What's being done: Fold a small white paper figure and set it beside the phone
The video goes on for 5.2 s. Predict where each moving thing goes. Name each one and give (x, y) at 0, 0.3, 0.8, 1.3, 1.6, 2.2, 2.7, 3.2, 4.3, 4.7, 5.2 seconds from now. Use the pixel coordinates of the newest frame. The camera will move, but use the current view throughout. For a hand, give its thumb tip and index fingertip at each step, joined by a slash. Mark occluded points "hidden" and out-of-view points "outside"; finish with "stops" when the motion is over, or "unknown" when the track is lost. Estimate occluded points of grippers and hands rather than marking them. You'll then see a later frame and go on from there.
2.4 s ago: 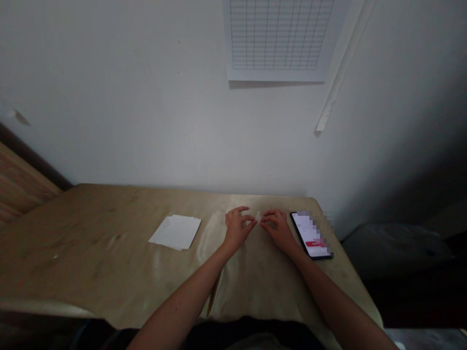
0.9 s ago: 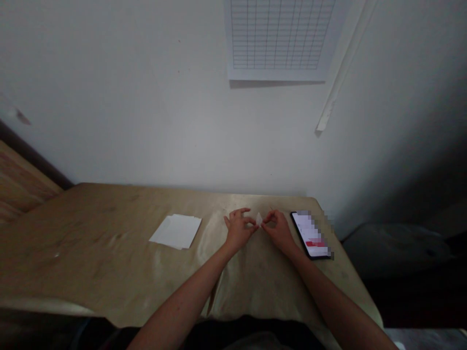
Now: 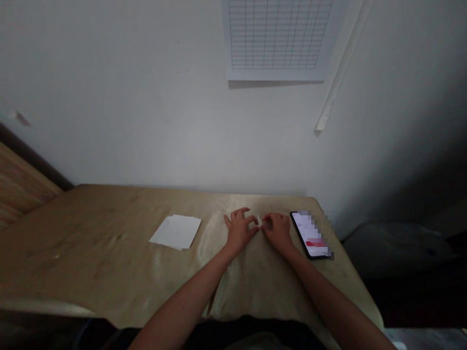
left hand: (257, 229)/(257, 224) (258, 230)/(260, 227) (258, 229)/(260, 223) (259, 229)/(261, 218) (258, 229)/(260, 216) (259, 227)/(259, 226) (259, 224)/(259, 217) (258, 227)/(259, 215) (259, 225)/(259, 219) (259, 228)/(258, 216) (258, 228)/(257, 216)

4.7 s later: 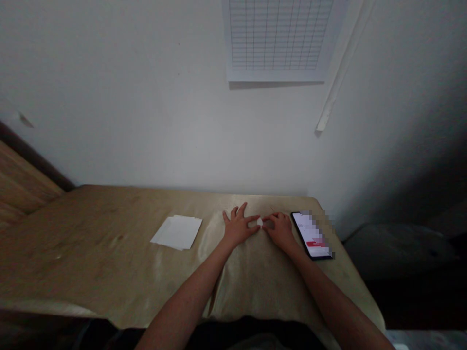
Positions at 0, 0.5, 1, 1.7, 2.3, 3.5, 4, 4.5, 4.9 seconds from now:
left hand: (260, 228)/(259, 217) (259, 228)/(257, 216) (259, 229)/(258, 215) (258, 229)/(258, 219) (258, 226)/(258, 225) (258, 229)/(259, 228) stops
right hand: (265, 225)/(264, 220) (264, 226)/(262, 219) (265, 226)/(263, 218) (265, 224)/(263, 219) (265, 223)/(262, 225) (265, 228)/(261, 230) stops

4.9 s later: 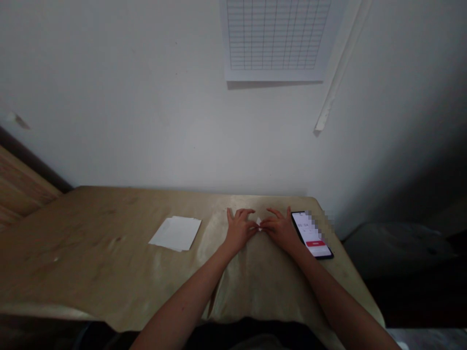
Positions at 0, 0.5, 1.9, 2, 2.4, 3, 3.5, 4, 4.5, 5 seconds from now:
left hand: (259, 231)/(260, 228) (259, 229)/(259, 228) (258, 230)/(259, 228) (258, 230)/(259, 228) (258, 230)/(258, 229) (258, 228)/(257, 218) (257, 229)/(256, 219) (255, 226)/(254, 215) (254, 224)/(252, 216) (255, 226)/(254, 223)
right hand: (266, 227)/(259, 228) (265, 226)/(260, 228) (265, 226)/(260, 228) (266, 225)/(260, 228) (267, 226)/(261, 228) (262, 225)/(262, 220) (262, 228)/(259, 220) (266, 223)/(259, 215) (264, 223)/(263, 224) (262, 226)/(261, 228)

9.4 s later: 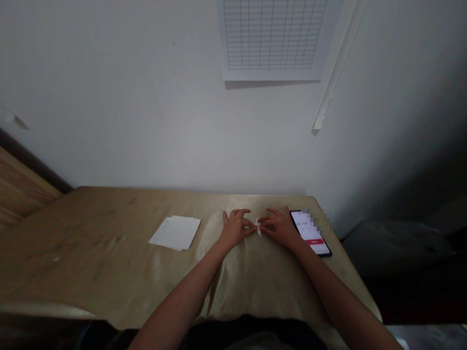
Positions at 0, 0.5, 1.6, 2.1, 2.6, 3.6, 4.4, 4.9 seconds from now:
left hand: (257, 230)/(256, 230) (256, 229)/(256, 229) (256, 229)/(256, 227) (256, 228)/(256, 220) (256, 228)/(257, 221) (260, 224)/(261, 217) (260, 224)/(259, 221) (258, 225)/(258, 223)
right hand: (260, 228)/(260, 231) (262, 227)/(260, 228) (262, 227)/(260, 228) (261, 227)/(261, 223) (262, 226)/(259, 221) (262, 220)/(261, 219) (261, 222)/(260, 222) (260, 224)/(259, 224)

